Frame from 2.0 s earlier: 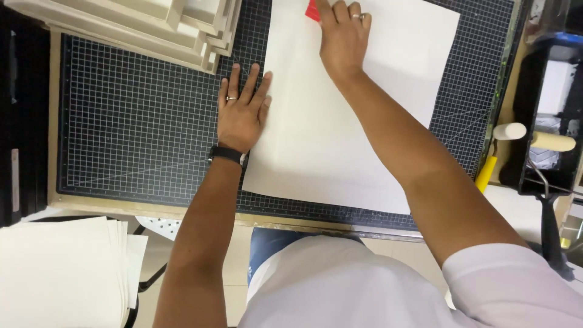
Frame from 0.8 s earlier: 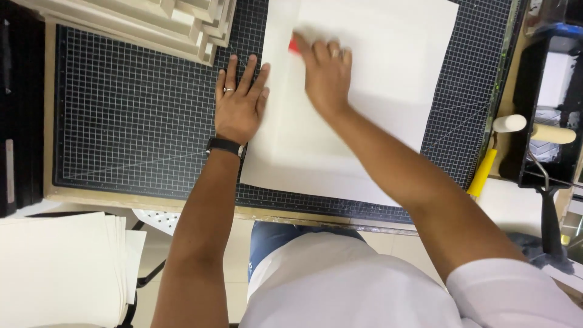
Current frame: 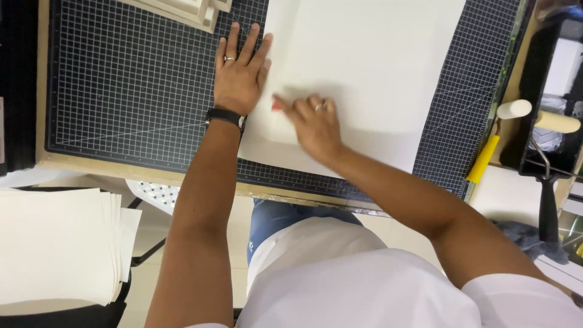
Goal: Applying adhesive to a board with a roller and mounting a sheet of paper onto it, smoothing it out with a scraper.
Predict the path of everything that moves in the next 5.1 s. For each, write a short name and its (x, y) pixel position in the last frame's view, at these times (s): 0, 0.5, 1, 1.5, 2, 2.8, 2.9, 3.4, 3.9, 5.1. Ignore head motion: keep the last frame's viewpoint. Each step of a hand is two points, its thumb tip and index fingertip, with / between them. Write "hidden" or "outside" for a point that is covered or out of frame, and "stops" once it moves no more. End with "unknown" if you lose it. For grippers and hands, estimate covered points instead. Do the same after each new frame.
red plastic scraper: (277, 105) (273, 106) (349, 40) outside outside outside outside outside (430, 64) (390, 128)
left hand: (267, 61)/(271, 35) (267, 61)/(269, 34) (264, 60)/(267, 34) (342, 73)/(350, 43) outside (324, 56)/(328, 16) (337, 46)/(326, 5) (346, 57)/(341, 19) (418, 139)/(427, 110) (387, 187)/(404, 160)
right hand: (298, 110)/(275, 96) (299, 110)/(271, 97) outside (413, 1)/outside (419, 11)/outside outside outside (409, 14)/outside (431, 76)/(437, 52) (402, 134)/(392, 119)

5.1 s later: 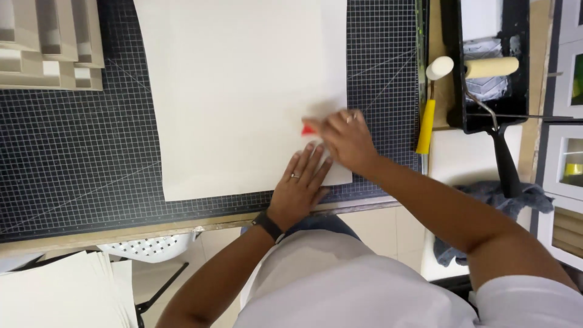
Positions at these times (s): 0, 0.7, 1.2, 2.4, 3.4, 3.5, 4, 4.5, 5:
red plastic scraper: (309, 129) (310, 137) (315, 172) (321, 177) (322, 174) (309, 176) (215, 193) (200, 187) (201, 188)
left hand: (329, 187)/(333, 158) (318, 205)/(318, 179) (317, 211)/(313, 182) (315, 209)/(312, 182) (302, 207)/(293, 184) (290, 207)/(276, 185) stops
right hand: (323, 133)/(307, 120) (322, 140)/(306, 129) (322, 167)/(307, 169) (328, 169)/(320, 173) (328, 168)/(319, 170) (313, 167)/(305, 174) (216, 183)/(215, 186) (202, 175)/(197, 183) (203, 163)/(195, 184)

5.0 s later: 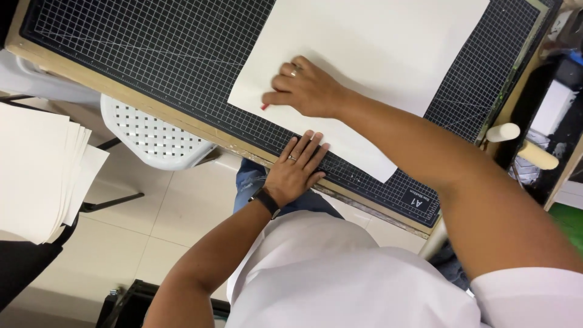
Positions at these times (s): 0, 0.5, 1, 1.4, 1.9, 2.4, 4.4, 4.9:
red plastic scraper: (266, 106) (262, 105) (354, 156) (284, 120) (359, 148) (390, 151) (422, 68) (441, 33)
left hand: (325, 174)/(328, 144) (327, 173)/(330, 145) (326, 172)/(330, 143) (326, 174)/(329, 145) (325, 173)/(330, 146) (329, 177)/(333, 156) (412, 175)/(422, 146) (409, 174)/(424, 143)
right hand: (283, 85)/(265, 98) (270, 95)/(260, 98) (363, 150)/(355, 152) (294, 108)/(284, 115) (366, 142)/(358, 143) (399, 156)/(390, 144) (426, 80)/(427, 63) (449, 38)/(452, 25)

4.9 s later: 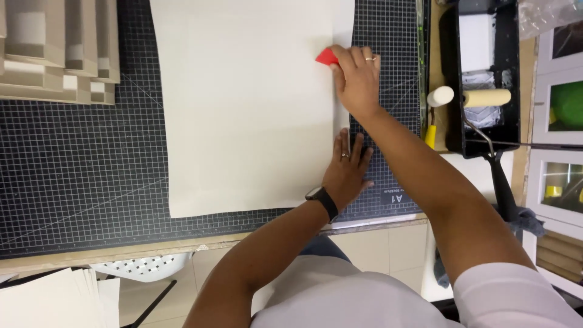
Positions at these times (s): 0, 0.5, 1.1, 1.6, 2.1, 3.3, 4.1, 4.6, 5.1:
red plastic scraper: (327, 56) (327, 141) (320, 167) (281, 149) (263, 96) (223, 145) (192, 9) (191, 141) (185, 181)
left hand: (373, 183)/(372, 148) (372, 210)/(371, 182) (255, 132)/(232, 99) (245, 126)/(224, 93) (235, 123)/(211, 91) (184, 123)/(175, 97) (176, 125)/(165, 99) (175, 125)/(166, 98) (171, 125)/(162, 99)
right hand: (336, 58)/(333, 44) (335, 139)/(330, 126) (329, 165)/(321, 155) (298, 144)/(282, 137) (286, 107)/(271, 86) (241, 143)/(224, 133) (213, 26)/(198, 7) (205, 135)/(190, 125) (210, 171)/(182, 167)

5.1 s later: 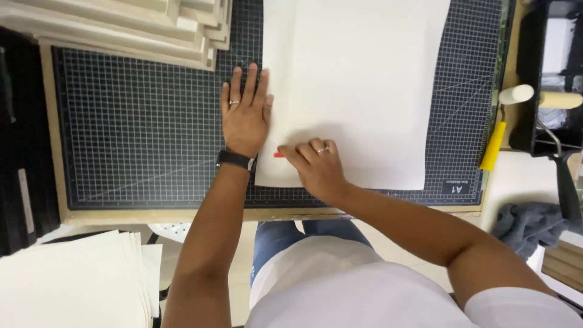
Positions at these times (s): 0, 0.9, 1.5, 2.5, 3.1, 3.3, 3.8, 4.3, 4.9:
red plastic scraper: (280, 154) (284, 154) hidden outside (413, 6) outside (410, 3) (415, 3) (408, 3)
left hand: (269, 99)/(265, 72) (270, 99)/(266, 73) (268, 98)/(264, 72) (278, 71)/(282, 45) (362, 21)/outside (359, 19)/outside (330, 8)/outside (299, 41)/(289, 5) (280, 59)/(276, 31)
right hand: (304, 146)/(280, 140) (296, 158)/(283, 148) unknown

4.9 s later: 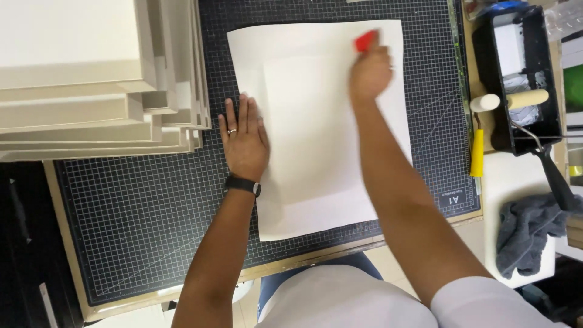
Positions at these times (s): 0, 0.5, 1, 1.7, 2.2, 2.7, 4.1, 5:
red plastic scraper: (365, 41) (407, 42) (398, 39) (342, 98) (335, 137) (345, 183) (292, 160) (285, 177)
left hand: (260, 121)/(251, 97) (257, 121)/(250, 97) (251, 131)/(247, 108) (366, 193)/(353, 172) (362, 213)/(345, 199) (360, 212)/(345, 198) (362, 214)/(346, 202) (363, 213)/(346, 205)
right hand: (361, 54)/(373, 37) (407, 54)/(422, 28) (402, 49)/(406, 27) (358, 105)/(357, 93) (353, 132)/(347, 121) (363, 170)/(352, 165) (310, 151)/(296, 148) (301, 171)/(291, 170)

